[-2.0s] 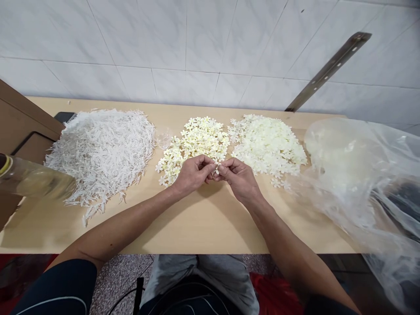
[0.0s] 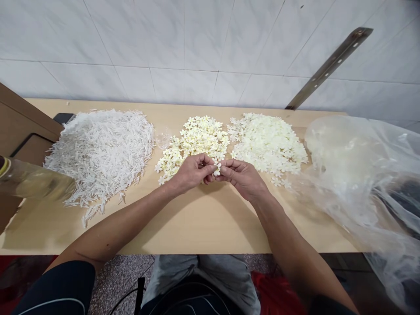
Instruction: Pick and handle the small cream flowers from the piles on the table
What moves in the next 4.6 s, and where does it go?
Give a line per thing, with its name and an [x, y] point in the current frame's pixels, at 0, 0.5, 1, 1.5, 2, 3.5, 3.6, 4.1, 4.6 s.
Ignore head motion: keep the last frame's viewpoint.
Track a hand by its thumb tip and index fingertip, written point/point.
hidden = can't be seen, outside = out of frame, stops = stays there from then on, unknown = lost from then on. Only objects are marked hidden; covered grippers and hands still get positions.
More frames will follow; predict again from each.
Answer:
right hand: [220, 169]/[218, 167] [215, 167]/[218, 167] [225, 163]/[223, 163] [228, 164]/[227, 165] [227, 166]/[224, 160] [223, 166]/[222, 163] [222, 168]/[221, 164] [216, 171]/[220, 169] [221, 163]/[224, 164]

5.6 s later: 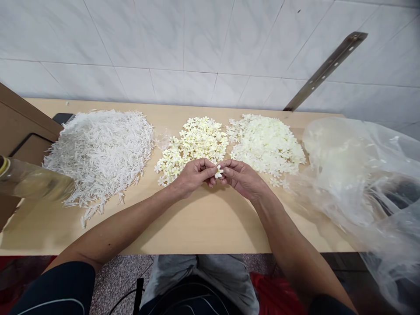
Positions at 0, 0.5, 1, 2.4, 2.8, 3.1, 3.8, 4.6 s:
right hand: [223, 169]/[220, 167] [213, 167]/[214, 168] [220, 163]/[215, 164] [215, 167]/[213, 165] [218, 166]/[218, 168] [217, 165]/[220, 165] [220, 165]/[216, 166] [221, 165]/[218, 167]

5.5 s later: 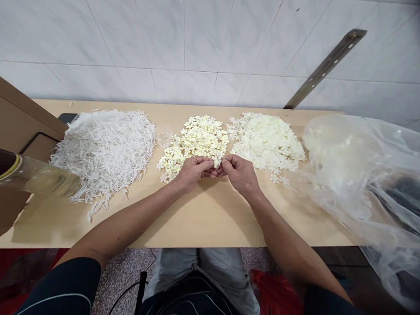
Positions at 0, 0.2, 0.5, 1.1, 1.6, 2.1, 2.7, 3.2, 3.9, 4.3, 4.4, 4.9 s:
small stack of cream flowers: [217, 164] [215, 162] [215, 160] [226, 170] [221, 163] stops
single cream flower: hidden [221, 160] [232, 156] [280, 155] hidden hidden hidden hidden hidden hidden hidden hidden
single cream flower: hidden hidden hidden hidden hidden hidden hidden [226, 158] [236, 155] hidden hidden hidden
left hand: [218, 162]/[216, 164] [215, 160]/[214, 162] [214, 159]/[212, 162] [225, 170]/[223, 174] [223, 162]/[220, 164] [222, 159]/[220, 163] stops
right hand: [220, 158]/[220, 164] [222, 156]/[222, 163] [231, 153]/[231, 159] [270, 149]/[269, 151] [226, 164]/[226, 163] [223, 162]/[220, 161] [225, 161]/[222, 161] [229, 158]/[227, 160] [236, 155]/[239, 157] [251, 151]/[253, 150] [233, 157]/[234, 156] [223, 161]/[225, 160]

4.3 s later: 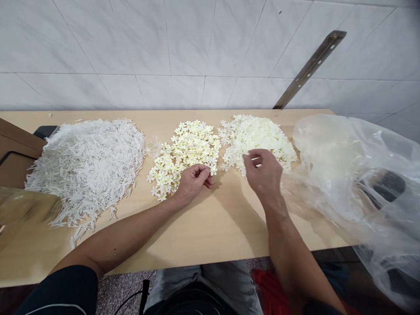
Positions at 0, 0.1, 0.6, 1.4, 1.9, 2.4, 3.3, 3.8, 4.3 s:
single cream flower: hidden hidden hidden hidden hidden hidden [229, 164] [257, 159] hidden
right hand: [242, 158]/[244, 155] [224, 165]/[226, 163] [214, 170]/[217, 168] [219, 171]/[213, 170] [216, 171]/[213, 170] [220, 172]/[215, 172] [230, 162]/[229, 165] [248, 159]/[247, 156] [216, 171]/[214, 170]

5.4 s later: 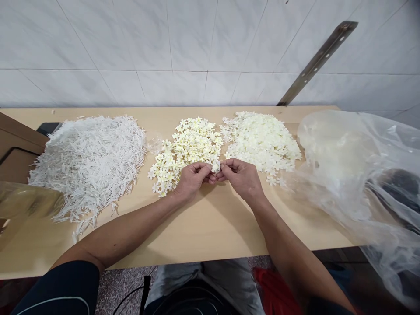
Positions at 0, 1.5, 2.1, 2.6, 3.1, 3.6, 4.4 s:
right hand: [219, 164]/[219, 166] [215, 170]/[217, 168] [219, 166]/[218, 170] [230, 160]/[230, 164] [221, 166]/[222, 165] [218, 168]/[215, 170] [215, 168]/[214, 168]

